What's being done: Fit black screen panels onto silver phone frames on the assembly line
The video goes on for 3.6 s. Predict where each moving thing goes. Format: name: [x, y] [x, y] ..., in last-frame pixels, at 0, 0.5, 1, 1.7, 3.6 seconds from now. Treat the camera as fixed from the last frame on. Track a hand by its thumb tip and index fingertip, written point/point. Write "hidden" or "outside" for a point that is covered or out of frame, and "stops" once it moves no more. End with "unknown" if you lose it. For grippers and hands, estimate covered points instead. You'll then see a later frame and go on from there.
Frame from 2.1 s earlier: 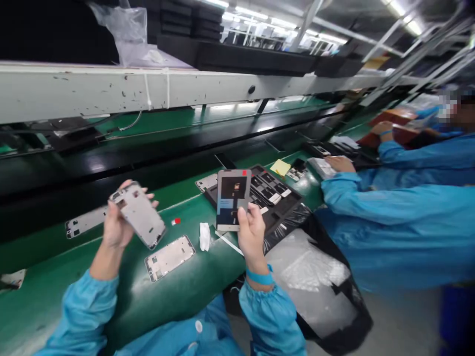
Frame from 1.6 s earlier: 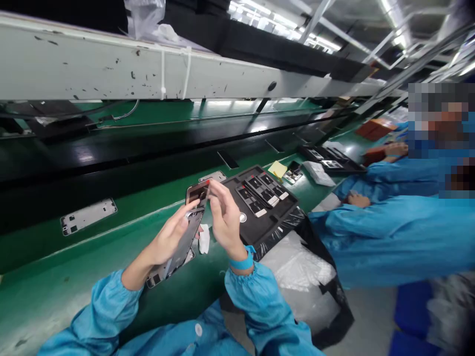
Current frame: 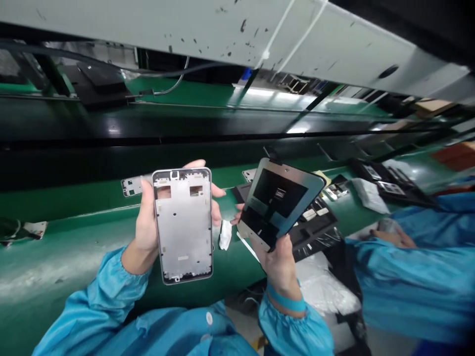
silver phone frame: [183, 225] [183, 194] [201, 203] [212, 231] [237, 157]
black screen panel: [278, 205] [227, 221] [213, 195] [213, 229] [238, 156]
left hand: [149, 164]/[206, 157] [157, 157]/[177, 145] [198, 186]/[193, 166] [204, 180]/[222, 193] [248, 139]/[239, 134]
right hand: [284, 228]/[244, 210] [228, 257]/[227, 218] [206, 239]/[213, 193] [245, 198]/[210, 202] [279, 215]/[278, 209]

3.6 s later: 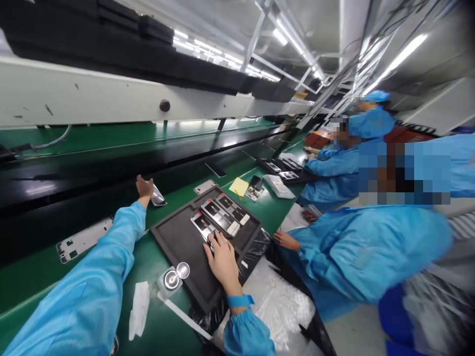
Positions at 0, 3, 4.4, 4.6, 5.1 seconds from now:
black screen panel: [204, 227] outside outside outside [91, 294]
left hand: [158, 177]/[151, 174] outside/[25, 293] outside outside unknown
right hand: [206, 247]/[206, 238] [24, 316]/[52, 276] [81, 291]/[104, 289] [54, 297]/[51, 291] [86, 354]/[76, 312]

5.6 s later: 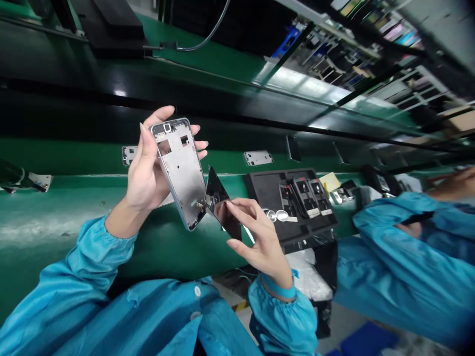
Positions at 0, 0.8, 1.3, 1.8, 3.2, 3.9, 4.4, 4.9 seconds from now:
silver phone frame: [180, 174] [190, 178] [197, 188] [197, 183] [214, 182] [284, 188] [291, 191] [275, 140]
black screen panel: [223, 205] [212, 195] [203, 173] [198, 181] [216, 180] [285, 186] [290, 190] [277, 140]
left hand: [137, 112]/[175, 109] [170, 133]/[183, 130] [199, 164]/[195, 147] [187, 149]/[206, 140] [199, 110]/[210, 119] [324, 113]/[304, 137] [346, 141]/[327, 162] [312, 111]/[306, 106]
right hand: [224, 239]/[224, 204] [215, 237]/[215, 195] [190, 219]/[202, 173] [194, 213]/[198, 172] [211, 213]/[206, 229] [298, 213]/[255, 230] [349, 190]/[295, 186] [280, 203]/[279, 198]

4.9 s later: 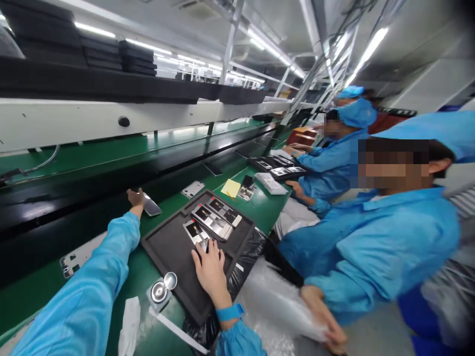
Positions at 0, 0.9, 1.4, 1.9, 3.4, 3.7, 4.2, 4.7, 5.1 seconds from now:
silver phone frame: [193, 189] [159, 199] outside outside stops
black screen panel: [198, 235] [198, 241] [205, 247] [211, 251] outside outside outside [53, 343] outside
left hand: [153, 175]/[152, 171] [156, 212]/[150, 189] outside outside outside outside outside unknown
right hand: [194, 253]/[196, 245] [202, 255]/[208, 242] [198, 255]/[210, 255] [198, 252]/[210, 257] [49, 303]/[72, 305] [86, 302]/[96, 312] outside outside/[32, 349] outside

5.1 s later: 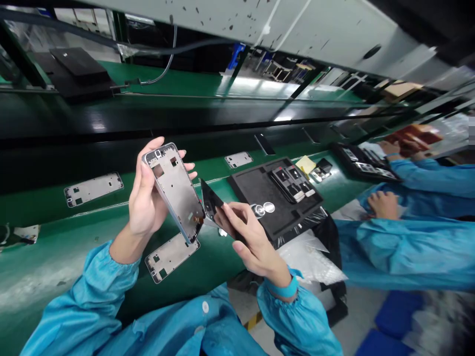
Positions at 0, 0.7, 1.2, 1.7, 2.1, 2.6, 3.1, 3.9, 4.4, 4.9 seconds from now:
silver phone frame: [175, 193] [189, 197] [187, 196] [188, 198] [185, 198] [194, 212] [217, 232] [179, 200] [201, 178] [235, 147]
black screen panel: [217, 210] [202, 200] [201, 202] [196, 196] [188, 189] [196, 211] [216, 230] [179, 198] [197, 176] [249, 146]
left hand: [146, 159]/[164, 141] [179, 186]/[180, 160] [174, 178]/[176, 157] [177, 185]/[180, 160] [184, 190]/[185, 164] [174, 164]/[200, 170] [210, 187]/[215, 193] [142, 153]/[163, 155] [158, 137]/[179, 141] [251, 117]/[250, 119]
right hand: [233, 244]/[223, 206] [206, 244]/[207, 197] [205, 246]/[203, 198] [199, 243]/[199, 195] [184, 233]/[184, 189] [212, 195]/[204, 170] [231, 202]/[209, 212] [201, 226]/[204, 246] [202, 213]/[192, 231] [304, 182]/[296, 179]

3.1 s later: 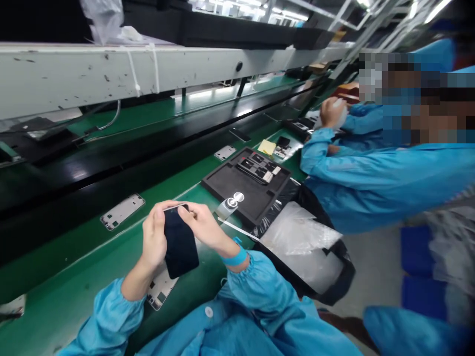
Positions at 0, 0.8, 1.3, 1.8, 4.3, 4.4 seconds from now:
silver phone frame: [179, 241] [145, 224] [155, 200] [197, 160] hidden hidden
silver phone frame: [161, 288] [161, 288] [161, 288] hidden [160, 275] [151, 270]
black screen panel: [180, 240] [133, 226] [174, 194] [204, 157] [208, 157] [208, 157]
left hand: [158, 206]/[173, 208] [98, 197]/[123, 191] [110, 180]/[133, 175] [199, 134]/[200, 134] [153, 289]/[130, 260] [127, 263]/[127, 236]
right hand: [179, 212]/[177, 226] [170, 241]/[186, 258] [167, 229]/[171, 248] [263, 170]/[257, 169] unknown

